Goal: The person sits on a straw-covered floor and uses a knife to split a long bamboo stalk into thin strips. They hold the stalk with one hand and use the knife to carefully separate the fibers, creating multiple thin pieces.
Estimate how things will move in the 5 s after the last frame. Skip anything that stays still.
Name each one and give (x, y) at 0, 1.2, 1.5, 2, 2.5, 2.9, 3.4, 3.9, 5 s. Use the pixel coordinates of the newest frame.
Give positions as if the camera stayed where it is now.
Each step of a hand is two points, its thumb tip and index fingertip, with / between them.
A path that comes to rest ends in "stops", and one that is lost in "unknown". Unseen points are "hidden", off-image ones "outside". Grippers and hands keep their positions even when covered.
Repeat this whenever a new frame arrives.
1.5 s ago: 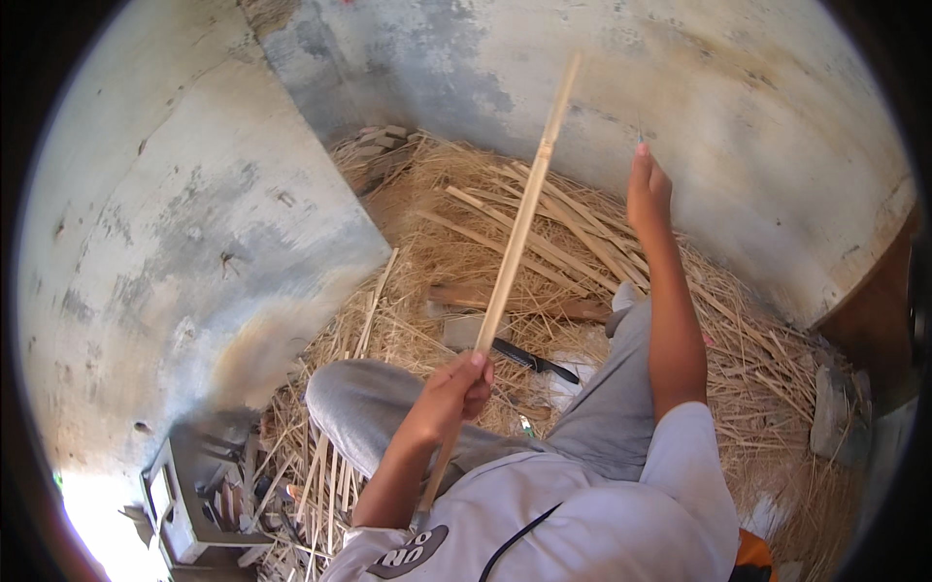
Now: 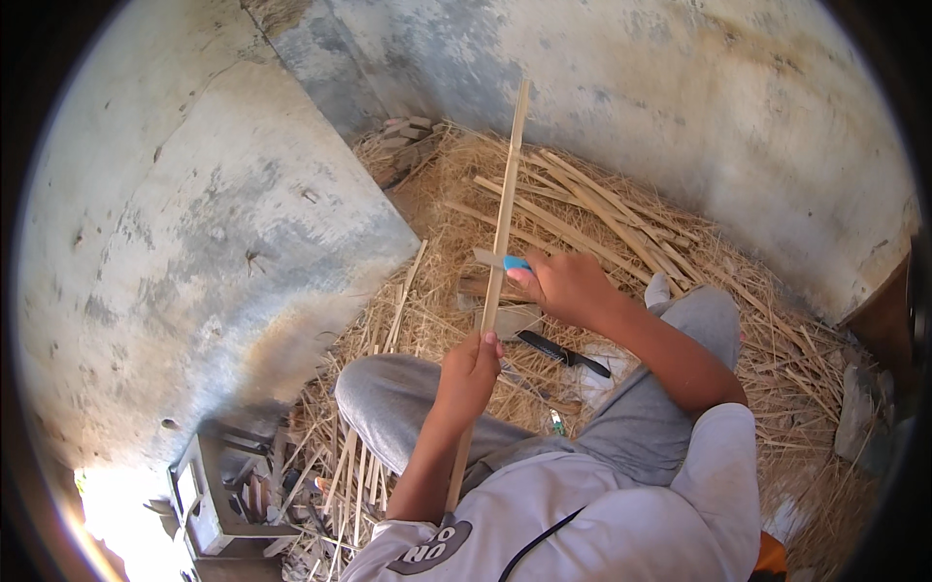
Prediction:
narrow bamboo strip: (492, 298) (502, 296) (519, 294) (493, 293) (511, 281) (503, 273) (515, 280) (523, 275) (533, 307)
blue utility knife: (518, 265) (533, 219) (558, 193) (519, 269) (579, 205) (608, 184) (584, 185) (598, 179) (643, 140)
left hand: (490, 334)/(498, 358) (487, 360)/(488, 394) (499, 362)/(498, 394) (484, 355)/(484, 387) (487, 365)/(483, 396) (479, 362)/(478, 396) (491, 367)/(487, 399) (490, 367)/(486, 400) (480, 406)/(468, 441)
right hand: (516, 274)/(540, 269) (533, 230)/(556, 232) (556, 208)/(575, 225) (519, 279)/(544, 272) (578, 183)/(587, 229) (604, 170)/(594, 193) (582, 193)/(591, 192) (599, 183)/(599, 191) (637, 143)/(649, 159)

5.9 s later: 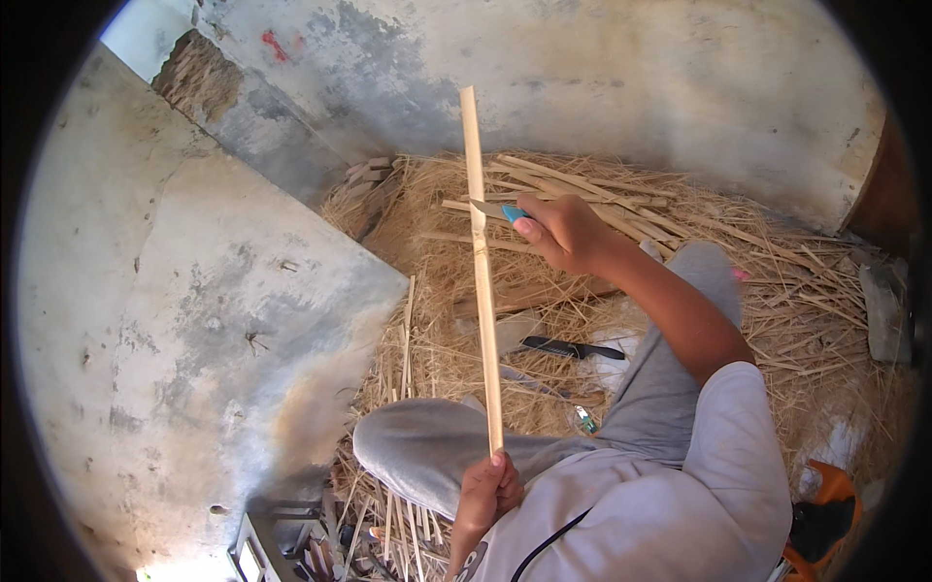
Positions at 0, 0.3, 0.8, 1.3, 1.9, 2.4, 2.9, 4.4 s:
narrow bamboo strip: (485, 303) (494, 297) (492, 305) (519, 305) (480, 316) (481, 321) (473, 376) hidden
blue utility knife: (517, 215) (514, 232) (518, 218) (518, 216) (519, 213) (517, 213) hidden (581, 177)
left hand: (495, 453)/(503, 482) (499, 457)/(506, 486) (493, 456)/(501, 488) (504, 477)/(503, 505) (484, 430)/(493, 455) (484, 438)/(485, 453) (471, 497)/(479, 522) (347, 464)/(332, 449)
right hand: (518, 224)/(530, 227) (511, 244)/(524, 237) (509, 234)/(529, 219) (632, 88)/(630, 114) (514, 223)/(540, 226) (514, 221)/(543, 218) (586, 123)/(606, 161) (558, 172)/(563, 190)

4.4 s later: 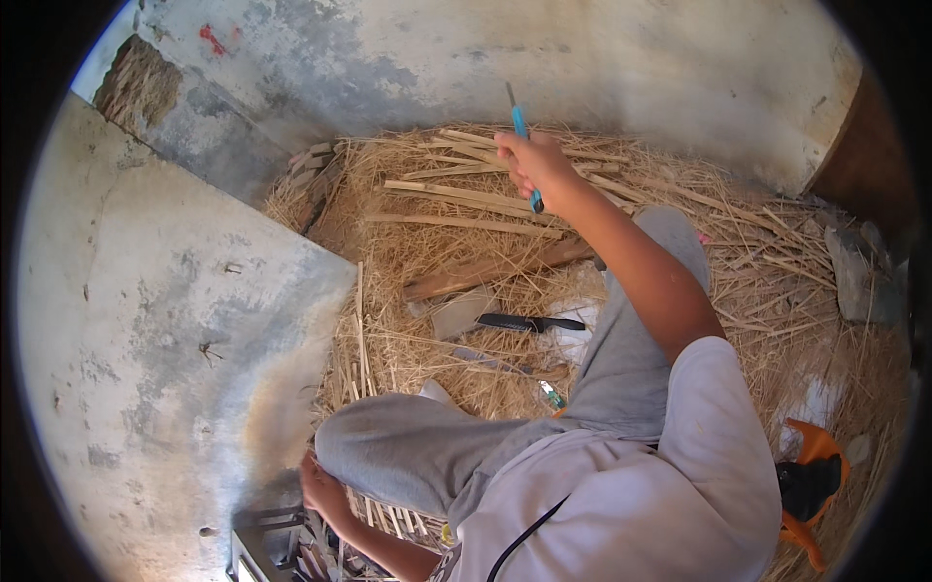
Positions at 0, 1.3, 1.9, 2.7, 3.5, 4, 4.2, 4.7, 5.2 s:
blue utility knife: (524, 145) (542, 236) (535, 236) (495, 318) (502, 251) (469, 231) (466, 209) (456, 220) (448, 238)
wide bamboo slat: (469, 223) (469, 223) (451, 224) (412, 256) (374, 260) (389, 185) (419, 156) (417, 155) (408, 179)
left hand: (315, 469)/(298, 456) (436, 362)/(424, 347) (441, 352)/(428, 340) (418, 254)/(426, 255) (385, 261)/(391, 265) (454, 276)/(450, 265) (473, 289)/(466, 273) (457, 282)/(437, 265) (438, 274)/(425, 264)
right hand: (499, 141)/(505, 160) (545, 243)/(548, 238) (541, 239)/(535, 229) (502, 311)/(493, 304) (485, 266)/(502, 261) (452, 243)/(461, 224) (442, 219)/(453, 212) (432, 231)/(447, 233) (430, 248)/(447, 253)

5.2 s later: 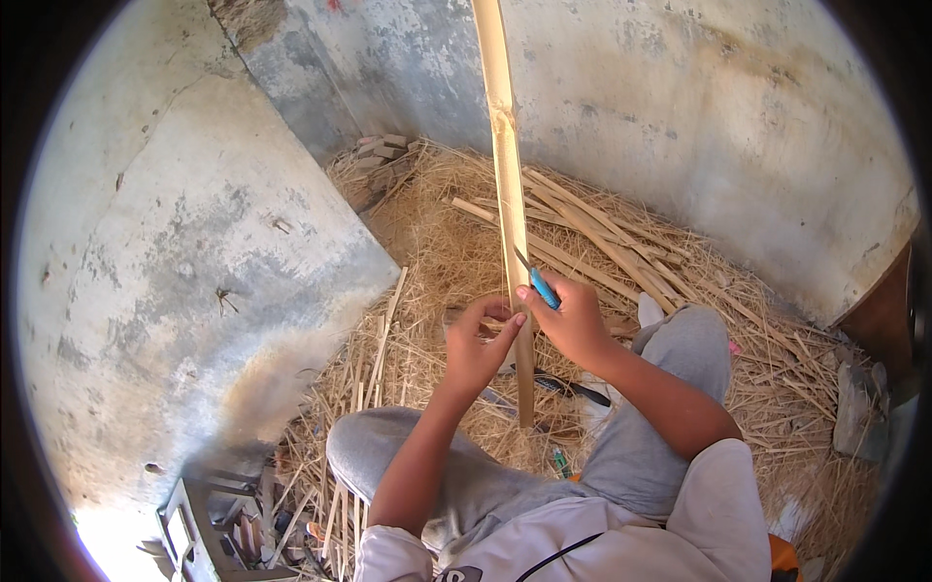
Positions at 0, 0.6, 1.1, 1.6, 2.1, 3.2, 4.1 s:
blue utility knife: (543, 287) (551, 285) (549, 299) (579, 280) (523, 320) (494, 362) (561, 275)
wide bamboo slat: (511, 211) (525, 213) (484, 305) (563, 276) (587, 259) (331, 324) (298, 346)
left hand: (519, 317)/(507, 303) (429, 292)/(430, 291) (304, 339)/(305, 337) (385, 337)/(357, 311) (427, 301)/(428, 291) (294, 312)/(317, 303) (232, 356)/(267, 345)
right hand: (524, 291)/(536, 301) (534, 285)/(545, 290) (546, 305)/(549, 298) (587, 276)/(574, 267) (535, 309)/(529, 301) (489, 378)/(497, 382) (545, 300)/(555, 307)

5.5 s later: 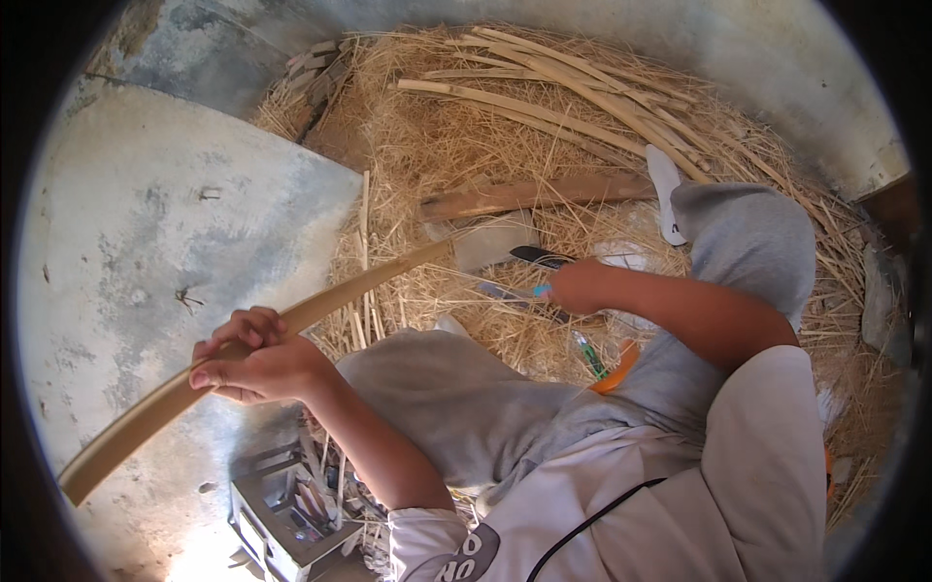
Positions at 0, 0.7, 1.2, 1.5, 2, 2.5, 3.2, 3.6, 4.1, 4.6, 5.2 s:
blue utility knife: (546, 291) (597, 363) stops
wide bamboo slat: (277, 326) (253, 283) (254, 267) (301, 214) (332, 214) (310, 264) (387, 258) (364, 306) (360, 446) (316, 430) (271, 369)
black kitchen knife: (553, 260) (553, 260) (571, 264) (569, 268) (588, 236) (546, 168) (471, 175) (443, 188) (524, 162) (553, 223) (588, 249)
left hand: (187, 387)/(217, 340) (213, 289)/(258, 258) (235, 264)/(275, 235) (285, 212)/(310, 199) (335, 215)/(343, 218) (331, 272)/(332, 269) (440, 258)/(431, 247) (326, 579)/(140, 293) (129, 528)/(143, 496) (99, 336)/(172, 442) (119, 364)/(152, 391)
right hand: (547, 300)/(569, 298) (577, 330)/(579, 324) (607, 274)/(615, 270) (602, 283)/(612, 268) (604, 235)/(612, 221) (561, 192)/(585, 201) (460, 247)/(478, 228) (445, 252)/(459, 235) (517, 201)/(535, 214) (566, 239)/(574, 236) (585, 323)/(585, 320)

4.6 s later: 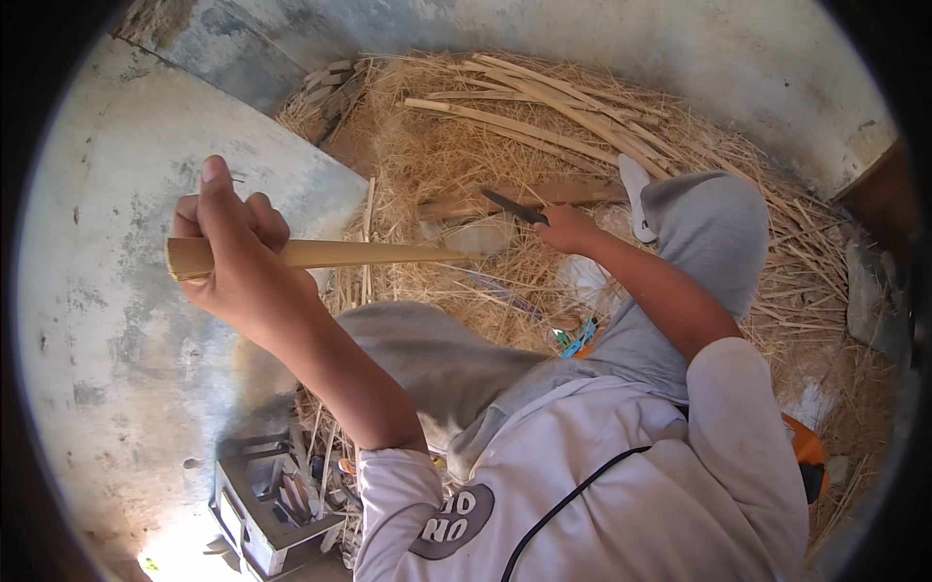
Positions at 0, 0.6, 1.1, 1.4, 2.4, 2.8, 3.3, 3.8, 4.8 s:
wide bamboo slat: (320, 253) (284, 276) (264, 278) (257, 284) (261, 290) (267, 311) (255, 288) (272, 278) (297, 265)
black kitchen knife: (527, 214) (559, 237) stops
long steel knife with wooden handle: (517, 301) (517, 301) (516, 295) (514, 288) (522, 205) (521, 239) (451, 176) (476, 239) (470, 274)
left hand: (208, 161)/(223, 238) (164, 247)/(186, 273) (167, 240)/(188, 286) (172, 240)/(191, 272) (167, 256)/(186, 286) (165, 290)/(188, 331) (154, 267)/(195, 296) (147, 279)/(185, 296) (183, 260)/(225, 273)
right hand: (540, 229)/(549, 229) (565, 319)/(566, 317) (562, 313)/(558, 305) (561, 312)/(555, 295) (576, 211)/(583, 203) (553, 263)/(569, 256) (480, 237)/(489, 231) (496, 279)/(508, 283) (488, 298)/(503, 300)

